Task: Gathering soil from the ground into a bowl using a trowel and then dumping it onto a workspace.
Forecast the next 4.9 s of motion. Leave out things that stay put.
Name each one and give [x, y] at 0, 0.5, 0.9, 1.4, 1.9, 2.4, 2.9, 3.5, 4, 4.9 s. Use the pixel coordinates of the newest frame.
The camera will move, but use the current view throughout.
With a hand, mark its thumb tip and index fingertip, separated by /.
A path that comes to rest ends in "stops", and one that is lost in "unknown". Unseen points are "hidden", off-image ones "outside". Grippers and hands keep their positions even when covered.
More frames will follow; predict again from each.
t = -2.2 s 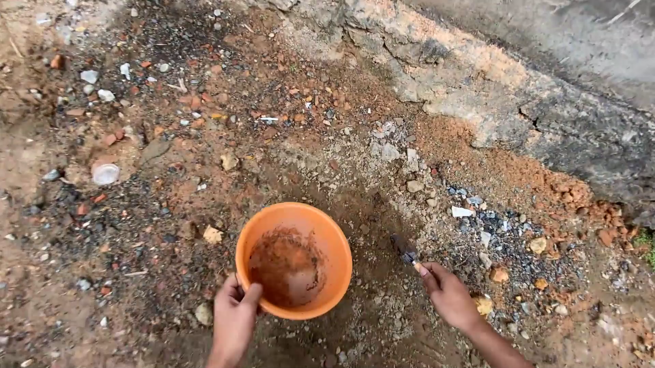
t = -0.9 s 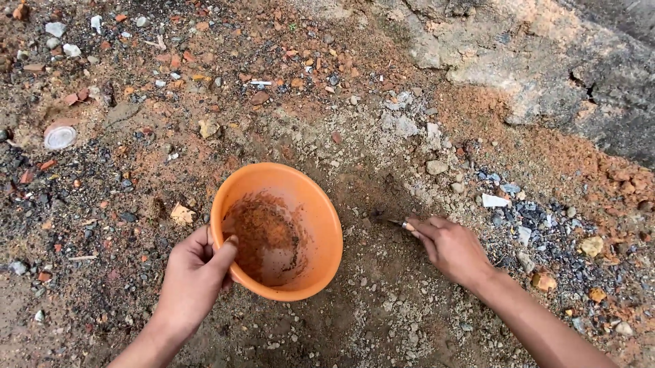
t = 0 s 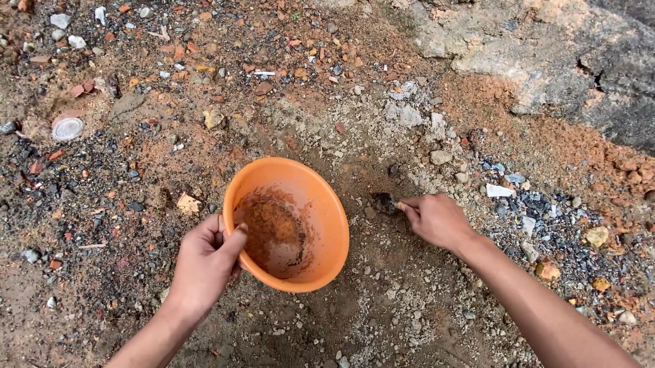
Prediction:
orange plastic bowl: [286, 225] [281, 219] [283, 219] [280, 221] [286, 218] [289, 218] [313, 217] [280, 216] [265, 212] [260, 206]
small trowel with wooden handle: [396, 205] [397, 215] [394, 222] [420, 214] [412, 232] [399, 231] [384, 203] [424, 217] [415, 215] [344, 228]
left hand: [244, 233]/[242, 248] [240, 228]/[240, 241] [240, 226]/[240, 240] [241, 226]/[235, 245] [248, 226]/[243, 242] [250, 228]/[247, 242] [266, 225]/[268, 239] [240, 227]/[239, 239] [224, 222]/[224, 236] [224, 214]/[219, 236]
right hand: [403, 211]/[400, 206] [410, 222]/[404, 217] [402, 225]/[397, 229] [434, 227]/[427, 217] [424, 246]/[416, 235] [412, 238]/[402, 234] [398, 219]/[387, 204] [438, 230]/[432, 225] [428, 233]/[421, 229] [357, 236]/[351, 239]

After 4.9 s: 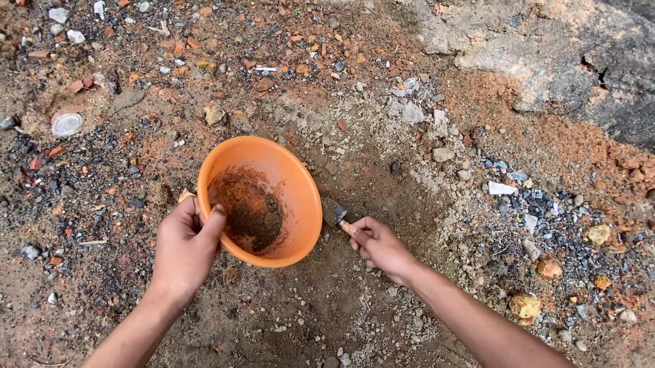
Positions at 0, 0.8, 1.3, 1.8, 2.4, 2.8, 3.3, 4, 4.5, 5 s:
orange plastic bowl: [260, 201] [256, 218] [250, 217] [251, 214] [256, 218] [258, 215] [255, 216] [257, 213] [254, 213] [252, 208]
small trowel with wooden handle: [344, 224] [414, 184] [428, 205] [429, 249] [435, 262] [419, 268] [401, 267] [376, 246] [355, 262] [367, 282]
left hand: [223, 210]/[219, 232] [207, 227]/[204, 242] [195, 224]/[195, 240] [202, 220]/[199, 234] [211, 223]/[207, 240] [216, 212]/[207, 235] [208, 221]/[205, 237] [209, 214]/[212, 231] [200, 220]/[196, 235] [201, 221]/[201, 232]
right hand: [357, 232]/[351, 235] [420, 201]/[418, 193] [431, 228]/[433, 223] [435, 274]/[433, 251] [461, 288]/[443, 260] [438, 292]/[425, 266] [416, 287]/[405, 259] [393, 273]/[382, 252] [371, 281]/[357, 261] [385, 298]/[368, 276]

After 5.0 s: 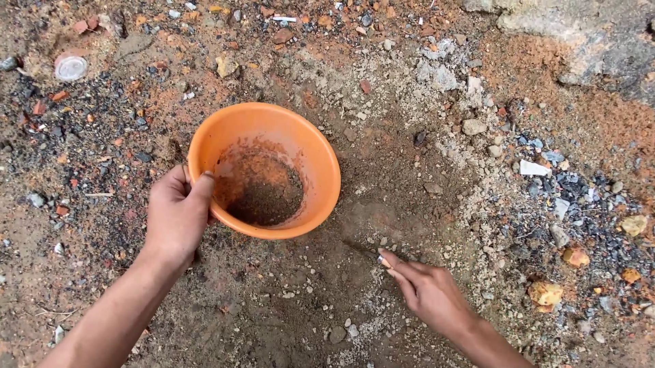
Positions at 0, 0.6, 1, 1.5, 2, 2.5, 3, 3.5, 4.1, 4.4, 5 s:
orange plastic bowl: [264, 171] [264, 172] [265, 172] [264, 173] [265, 172] [269, 170] [301, 174] [274, 171] [283, 170] [285, 171] [271, 169]
small trowel with wooden handle: [380, 258] [391, 269] [413, 227] [416, 224] [426, 207] [411, 203] [381, 185] [441, 194] [397, 193] [386, 190] [405, 190]
left hand: [210, 180]/[210, 191] [208, 184]/[208, 195] [213, 185]/[217, 192] [211, 180]/[214, 196] [210, 178]/[212, 196] [218, 175]/[224, 178] [255, 180]/[257, 193] [222, 180]/[228, 190] [230, 176]/[232, 192] [237, 184]/[243, 186] [219, 176]/[221, 192]
right hand: [397, 275]/[381, 252] [407, 289]/[392, 262] [424, 248]/[416, 223] [429, 250]/[417, 225] [431, 227]/[429, 222] [415, 218]/[409, 215] [391, 202]/[387, 194] [448, 219]/[447, 208] [406, 207]/[402, 203] [401, 211]/[390, 201] [407, 209]/[407, 206]

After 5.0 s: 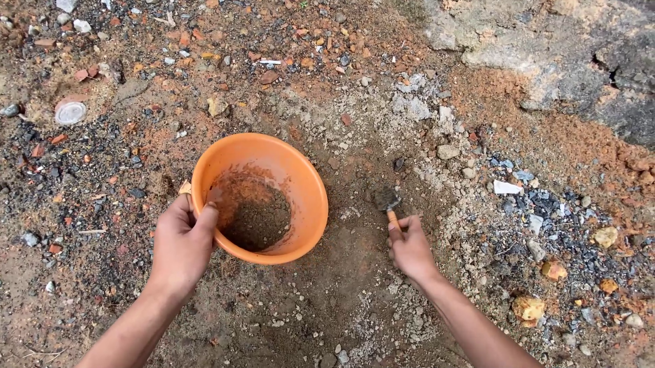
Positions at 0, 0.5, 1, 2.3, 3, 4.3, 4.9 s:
orange plastic bowl: [260, 198] [261, 199] [266, 204] [291, 221] hidden hidden hidden
small trowel with wooden handle: [390, 212] [365, 223] [399, 205] [361, 193] hidden hidden hidden
left hand: [211, 207]/[213, 222] [212, 210]/[217, 223] [218, 214]/[221, 229] [237, 245]/[236, 244] unknown
right hand: [393, 230]/[393, 227] [373, 236]/[371, 237] [407, 223]/[406, 218] [390, 223]/[377, 212] unknown

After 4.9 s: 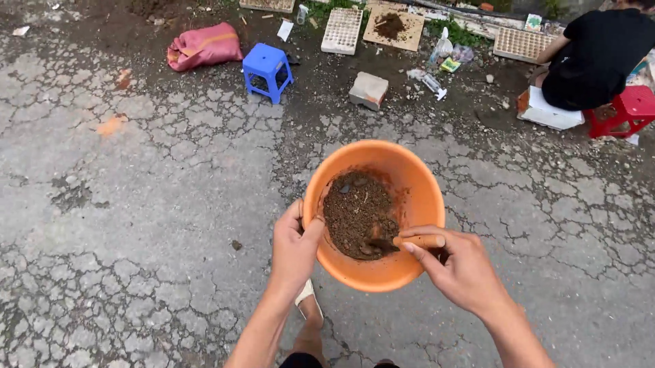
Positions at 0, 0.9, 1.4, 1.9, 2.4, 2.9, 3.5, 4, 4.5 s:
orange plastic bowl: [374, 216] outside outside outside outside outside outside outside outside
small trowel with wooden handle: [403, 243] outside outside outside outside outside outside outside outside
left hand: [318, 222]/[312, 228] [289, 12]/[283, 14] outside outside outside outside outside outside outside
right hand: [407, 246]/[398, 241] outside outside outside outside outside outside outside outside

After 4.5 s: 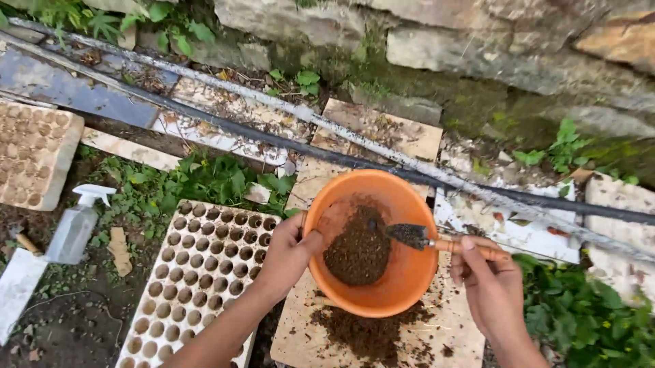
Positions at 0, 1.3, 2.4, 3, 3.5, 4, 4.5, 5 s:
orange plastic bowl: [370, 243] outside outside outside outside outside outside outside
small trowel with wooden handle: [442, 244] outside outside outside [438, 363] outside outside [432, 367]
left hand: [325, 240]/[321, 243] [351, 364]/outside outside outside outside outside outside outside
right hand: [468, 246]/[456, 241] outside outside outside outside/[458, 367] outside outside outside

